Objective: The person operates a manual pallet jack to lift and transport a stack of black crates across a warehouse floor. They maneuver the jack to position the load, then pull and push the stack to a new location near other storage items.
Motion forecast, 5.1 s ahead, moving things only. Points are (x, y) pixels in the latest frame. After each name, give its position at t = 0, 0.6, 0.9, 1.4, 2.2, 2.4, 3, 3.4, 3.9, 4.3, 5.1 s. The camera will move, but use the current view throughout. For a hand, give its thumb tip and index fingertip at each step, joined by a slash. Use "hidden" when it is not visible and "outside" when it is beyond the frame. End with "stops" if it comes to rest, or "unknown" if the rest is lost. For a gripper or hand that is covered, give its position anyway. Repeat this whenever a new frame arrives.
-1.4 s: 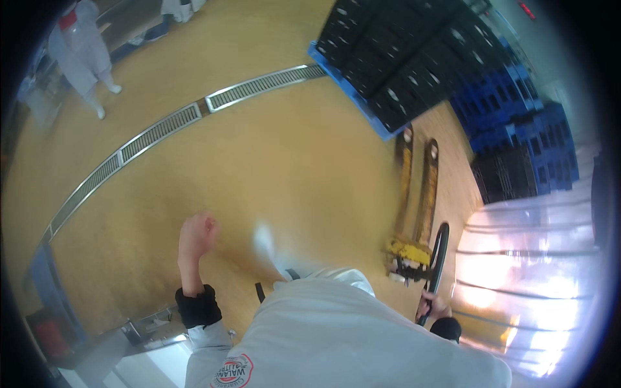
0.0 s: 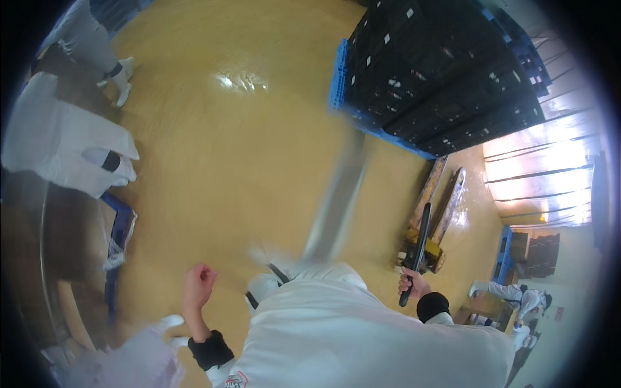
yellow manual pallet jack: (424, 248) (347, 161) (299, 98) (251, 21) outside outside outside outside outside outside outside
left hand: (213, 274)/(208, 274) (135, 88)/(132, 89) (161, 27)/(160, 27) (167, 1)/(166, 1) outside outside outside outside outside outside outside
right hand: (404, 271)/(410, 283) (301, 196)/(304, 209) (224, 130)/(222, 133) (218, 35)/(211, 34) outside outside outside outside outside outside outside

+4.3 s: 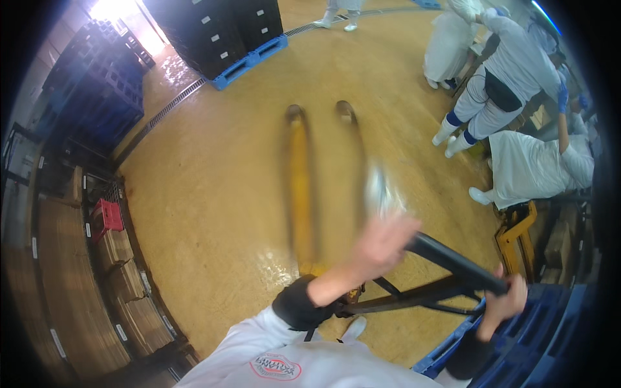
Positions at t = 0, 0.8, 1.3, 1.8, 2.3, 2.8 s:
yellow manual pallet jack: (325, 268) (426, 214) (440, 143) (396, 63) (355, 11) outside
left hand: (402, 230)/(416, 221) (449, 106)/(445, 106) (444, 49)/(442, 47) (360, 2)/(360, 0) outside outside
right hand: (501, 262)/(505, 286) (513, 168)/(523, 183) (492, 77)/(498, 78) (413, 8)/(419, 9) outside outside

